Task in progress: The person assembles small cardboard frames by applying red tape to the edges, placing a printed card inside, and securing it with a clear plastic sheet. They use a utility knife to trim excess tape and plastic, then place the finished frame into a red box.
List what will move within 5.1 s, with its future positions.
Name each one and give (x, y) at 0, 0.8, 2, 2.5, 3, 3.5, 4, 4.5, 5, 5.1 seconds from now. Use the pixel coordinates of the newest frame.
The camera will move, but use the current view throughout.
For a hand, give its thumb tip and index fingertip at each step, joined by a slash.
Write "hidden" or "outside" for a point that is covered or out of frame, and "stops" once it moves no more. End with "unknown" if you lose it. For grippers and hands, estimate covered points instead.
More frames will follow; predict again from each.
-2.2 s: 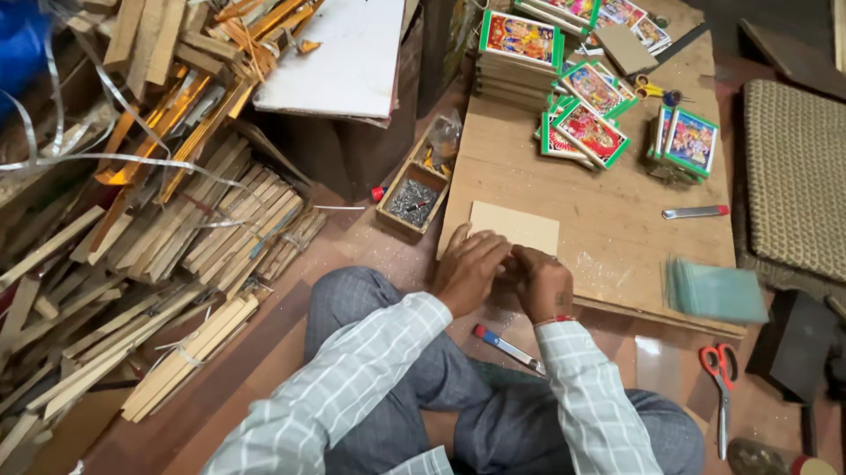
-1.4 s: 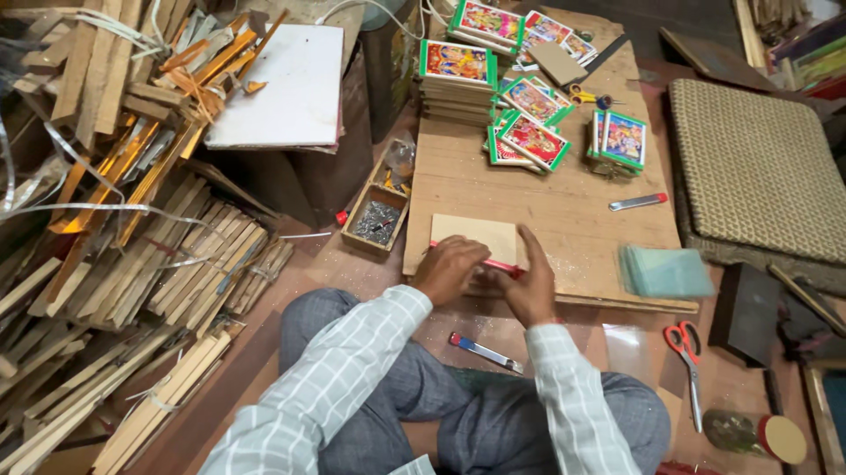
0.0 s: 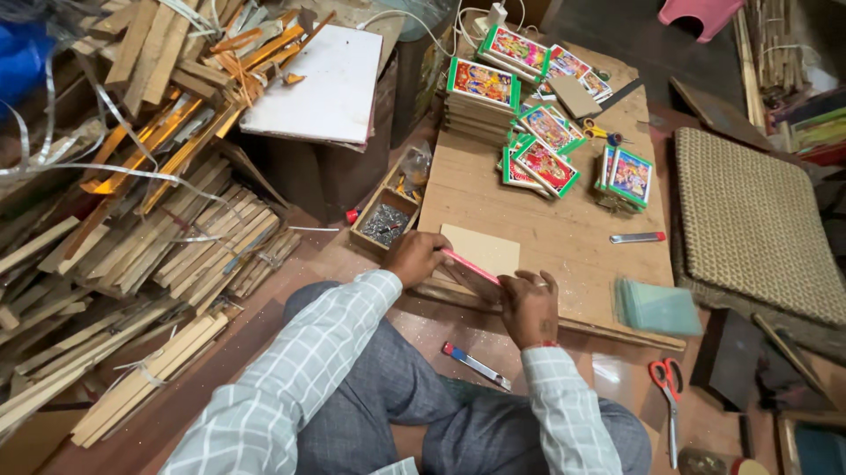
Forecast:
red-taped picture frame: (472, 273) (480, 287) (486, 284) (483, 286) (483, 287) (486, 287) stops
blue utility knife with red cap: (476, 365) (476, 365) (476, 365) (476, 365) (476, 365) (476, 365) (476, 365) (486, 360) (527, 387) (558, 369)
left hand: (450, 257)/(448, 249) (474, 360)/(474, 343) (453, 312)/(448, 308) (454, 310)/(446, 312) (453, 311)/(446, 316) (456, 317)/(452, 322) (459, 315)/(459, 318) (462, 311)/(462, 312) stops
right hand: (502, 290)/(500, 280) (489, 313)/(485, 313) (494, 331)/(500, 327) (496, 331)/(502, 327) (500, 331)/(504, 320) (463, 318)/(513, 318) (480, 354)/(490, 345) (482, 361)/(488, 353) (558, 390)/(546, 390) (557, 409)/(573, 379)

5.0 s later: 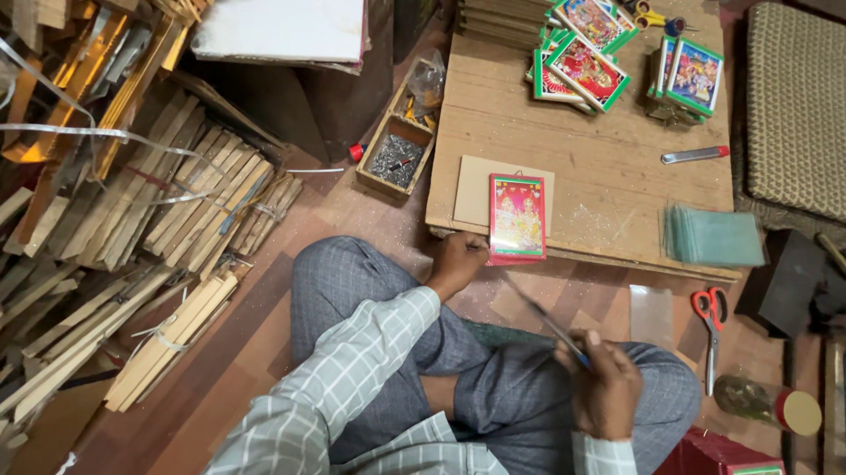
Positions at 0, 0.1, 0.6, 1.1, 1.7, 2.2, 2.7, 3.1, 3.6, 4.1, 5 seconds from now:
red-taped picture frame: (517, 218) (517, 218) (517, 218) (517, 218) (517, 218) (517, 218) (515, 214) (555, 215) (547, 271) (549, 216) (536, 213)
blue utility knife with red cap: (562, 334) (598, 316) (561, 331) (523, 302) (499, 287) (486, 320) (485, 266) (491, 326) stops
left hand: (486, 251)/(485, 252) (487, 251)/(487, 251) (486, 252)/(486, 252) (485, 255)/(484, 256) (487, 254)/(489, 255) (483, 256)/(485, 249) (472, 206)/(480, 168) (494, 206)/(490, 170) (523, 251)/(524, 241) (516, 214)/(513, 202) (524, 197)/(520, 199)
right hand: (595, 334)/(580, 332) (595, 356)/(612, 322) (587, 320)/(537, 330) (515, 324)/(535, 288) (497, 307)/(505, 274) (489, 342)/(486, 309) (499, 246)/(492, 248) (551, 247)/(556, 244) (587, 281)/(581, 270) (560, 235)/(569, 213) (564, 213)/(562, 211)

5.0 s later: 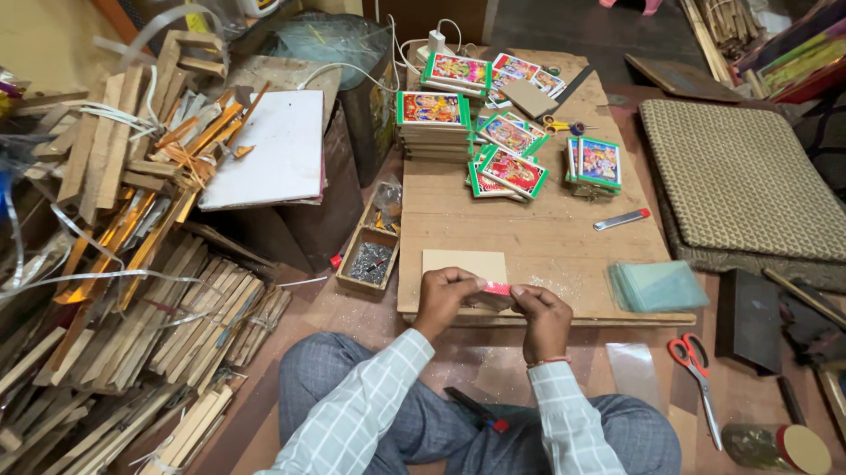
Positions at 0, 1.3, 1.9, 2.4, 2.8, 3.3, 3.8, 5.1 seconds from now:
red-taped picture frame: (489, 294) (487, 305) (494, 298) (492, 290) (508, 303) (507, 333) (510, 374) (499, 393)
left hand: (481, 282)/(479, 285) (488, 284)/(482, 288) (485, 281)/(488, 266) (481, 289)/(479, 277) (495, 303)/(495, 293) (505, 296)/(502, 293) (511, 308)/(518, 322) (504, 301)/(540, 330)
right hand: (518, 291)/(517, 290) (504, 312)/(497, 292) (504, 294)/(505, 286) (502, 290)/(515, 278) (516, 288)/(532, 280) (556, 308)/(542, 297) (559, 327)/(539, 328) (484, 369)/(543, 319)

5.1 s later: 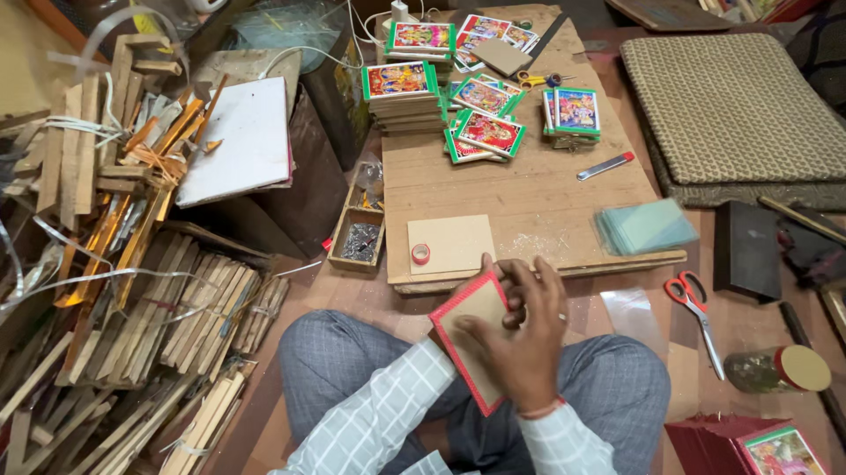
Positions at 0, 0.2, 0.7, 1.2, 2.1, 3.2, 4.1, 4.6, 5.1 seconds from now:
red-taped picture frame: (478, 340) (476, 348) (478, 352) (479, 371) (461, 341) (652, 383) outside hidden hidden
left hand: (483, 257)/(519, 280) (483, 269)/(518, 277) (479, 282)/(505, 286) (470, 289)/(485, 299) (463, 260)/(486, 284) (601, 448)/(613, 389) (510, 363)/(513, 345) (471, 267)/(466, 251) (370, 87)/(367, 95)
right hand: (463, 321)/(513, 266) (461, 303)/(493, 271) (481, 293)/(492, 274) (467, 312)/(463, 300) (508, 366)/(487, 368) (611, 396)/(686, 363) outside/(827, 459) (677, 341)/(707, 314) (499, 280)/(507, 263)

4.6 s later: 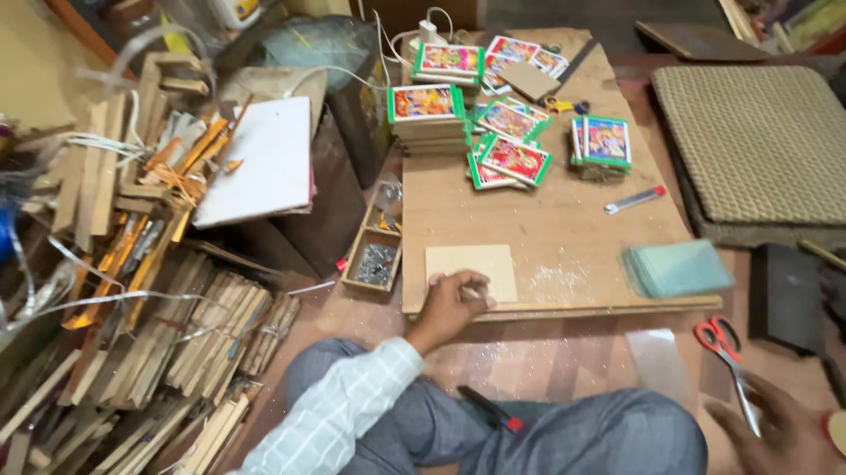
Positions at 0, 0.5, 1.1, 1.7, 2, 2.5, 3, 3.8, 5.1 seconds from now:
red tape roll: (435, 283) (435, 283) (435, 283) (435, 283) (434, 280) (424, 246) (417, 259) stops
green-edged picture frame: (426, 103) (426, 103) (433, 91) (493, 247) (509, 301) (493, 304) (483, 290) (491, 289) (480, 293)
left hand: (490, 302)/(485, 283) (394, 109)/(390, 117) (408, 103)/(403, 93) (448, 245)/(441, 242) (449, 285)/(438, 273) (422, 255)/(425, 248) (407, 269)/(415, 259) (457, 330)/(460, 283) (471, 275)/(473, 261)
right hand: (712, 397)/(746, 369) (518, 315)/(527, 296) (523, 303)/(532, 288) (551, 279)/(554, 266) (542, 292)/(536, 287) (519, 284)/(511, 284) (528, 282)/(535, 271) (689, 289)/(702, 301) (483, 355)/(488, 338)

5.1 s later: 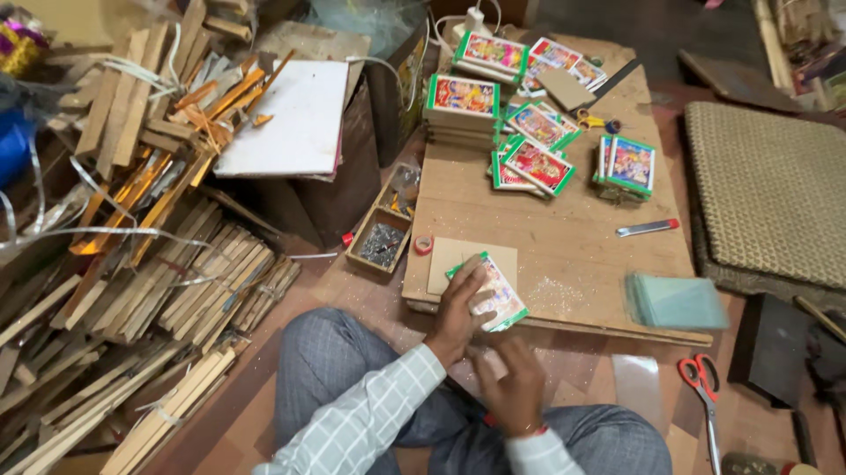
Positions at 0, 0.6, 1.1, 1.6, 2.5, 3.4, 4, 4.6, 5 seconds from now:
left hand: (476, 273)/(480, 260) (494, 302)/(516, 287) (481, 278)/(515, 266) (504, 296)/(503, 272) (421, 249)/(463, 244) (482, 308)/(505, 292) (472, 291)/(501, 282) (439, 254)/(470, 252) (459, 293)/(464, 264)
right hand: (475, 354)/(482, 338) (514, 277)/(561, 230) (502, 288)/(542, 245) (509, 283)/(551, 242) (463, 289)/(494, 245) (505, 288)/(540, 243) (501, 291)/(531, 249) (488, 358)/(489, 349) (507, 335)/(509, 329)

